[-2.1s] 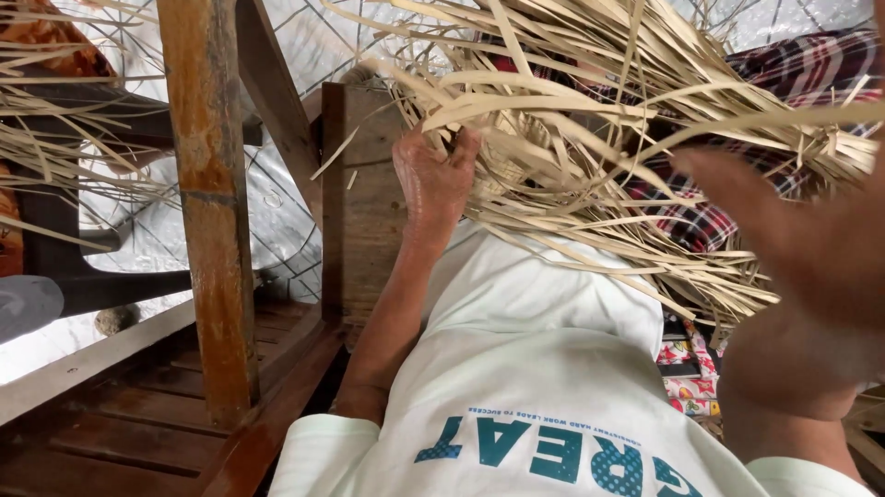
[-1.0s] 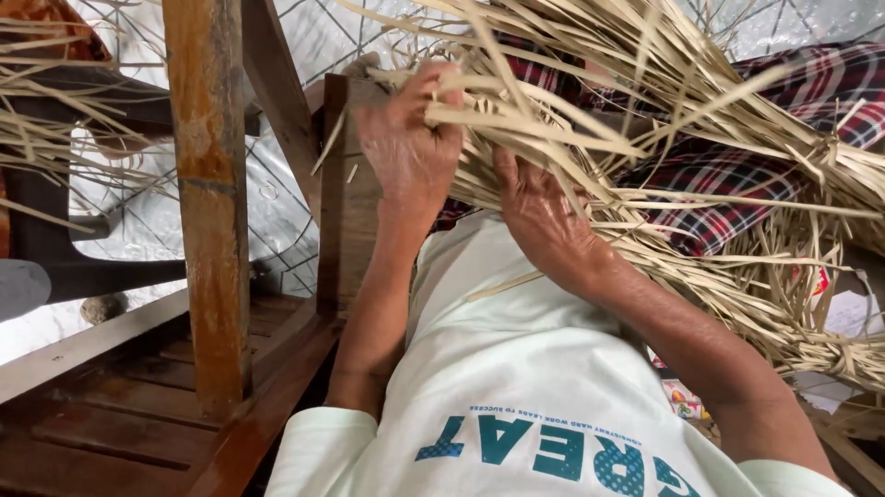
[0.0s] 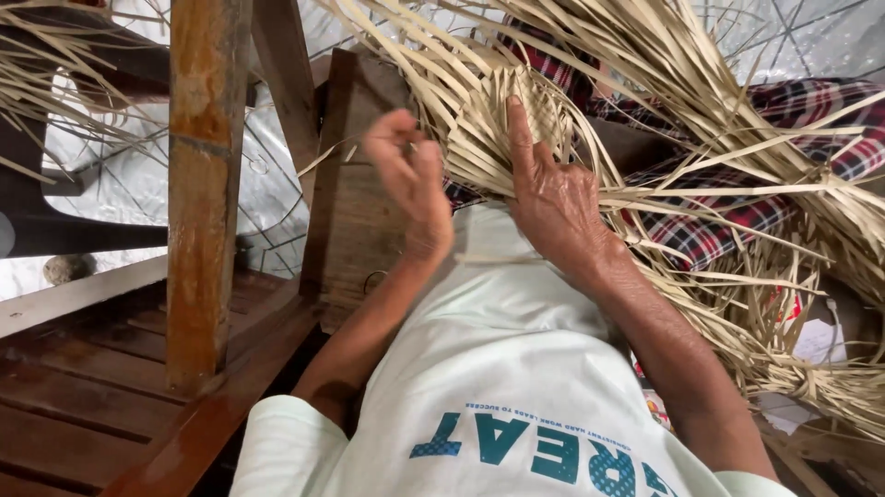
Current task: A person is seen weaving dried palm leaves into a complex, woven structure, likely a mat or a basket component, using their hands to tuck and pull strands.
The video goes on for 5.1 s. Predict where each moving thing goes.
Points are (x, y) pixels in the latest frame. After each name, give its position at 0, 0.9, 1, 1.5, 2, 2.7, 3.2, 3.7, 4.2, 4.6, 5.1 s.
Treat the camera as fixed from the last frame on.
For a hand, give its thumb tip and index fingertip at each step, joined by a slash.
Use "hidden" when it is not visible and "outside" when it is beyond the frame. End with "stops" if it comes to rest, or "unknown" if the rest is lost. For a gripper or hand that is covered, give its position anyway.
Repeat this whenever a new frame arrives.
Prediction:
partly woven palm-leaf piece: (505, 131) (498, 115) (502, 117) (505, 108) (497, 107) (496, 105) (487, 101) (473, 108) (484, 108) (485, 115) (477, 112)
left hand: (434, 136)/(405, 108) (429, 89)/(418, 143) (435, 92)/(423, 144) (423, 61)/(426, 108) (458, 106)/(457, 87) (474, 123)/(464, 99) (476, 114)/(444, 85) (383, 112)/(400, 60) (408, 108)/(431, 65) (440, 91)/(435, 117) (407, 79)/(408, 126)
right hand: (532, 189)/(516, 103) (760, 380)/(806, 252) (756, 385)/(832, 223) (547, 211)/(581, 137) (568, 217)/(572, 152) (511, 119)/(533, 85) (509, 120)/(524, 116) (504, 114)/(517, 108) (501, 121)/(510, 94) (496, 132)/(501, 89) (510, 155)/(539, 74)

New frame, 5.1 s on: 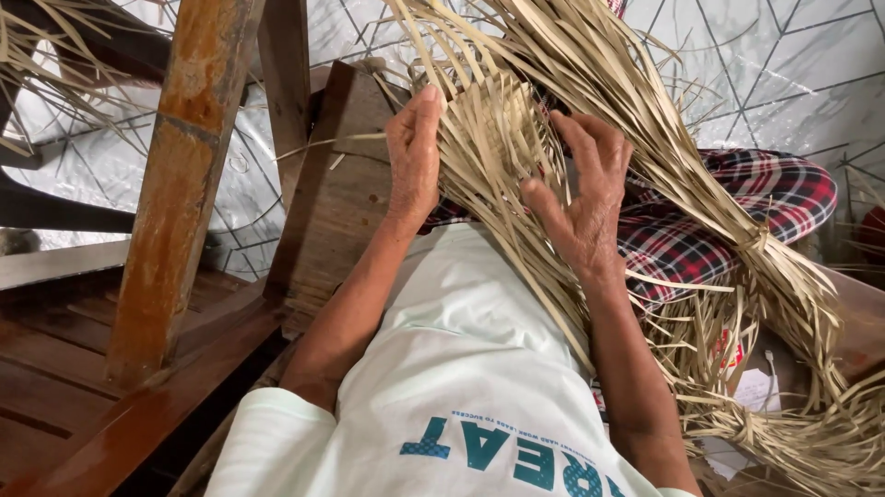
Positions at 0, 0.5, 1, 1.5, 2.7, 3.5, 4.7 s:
left hand: (434, 96)/(425, 140) (434, 105)/(443, 129) (380, 117)/(398, 122) (427, 155)/(422, 151) (427, 155)/(424, 156) (425, 158)/(422, 159) (428, 163)/(425, 161)
right hand: (522, 181)/(554, 114) (532, 116)/(536, 83) (530, 90)/(531, 77) (529, 89)/(530, 77) (528, 107)/(535, 98) (525, 107)/(521, 79) (521, 92)/(505, 85)

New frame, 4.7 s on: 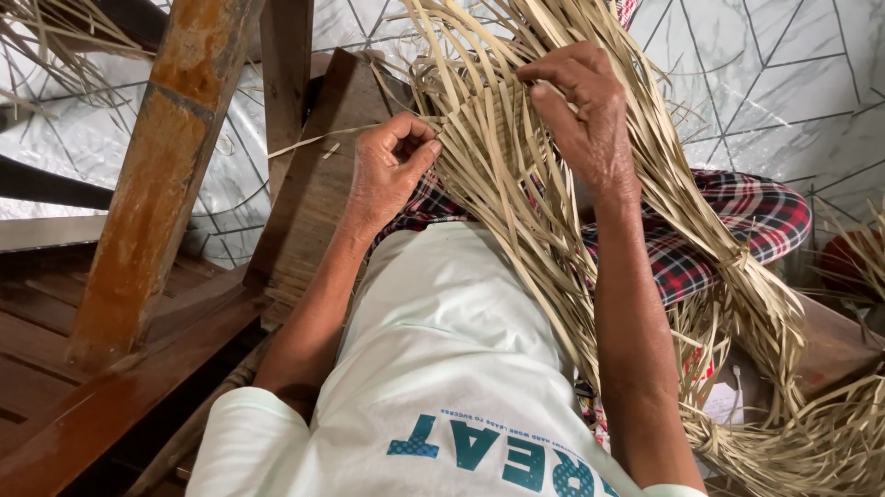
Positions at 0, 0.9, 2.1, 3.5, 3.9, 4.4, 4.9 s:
tied bundle of dried palm strips: (666, 186) (666, 186) (665, 149) stops
left hand: (437, 152)/(435, 150) (467, 109)/(451, 124) outside outside outside outside outside
right hand: (540, 88)/(524, 80) (606, 196)/(703, 85) (657, 175)/(701, 148) stops

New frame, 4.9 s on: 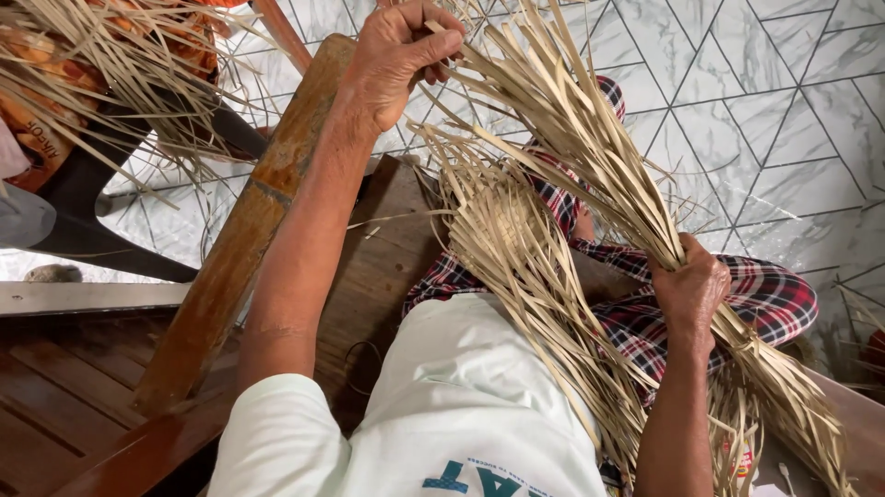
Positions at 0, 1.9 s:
tied bundle of dried palm strips: (657, 237) (645, 266)
right hand: (651, 255)/(684, 234) (691, 262)/(657, 232)

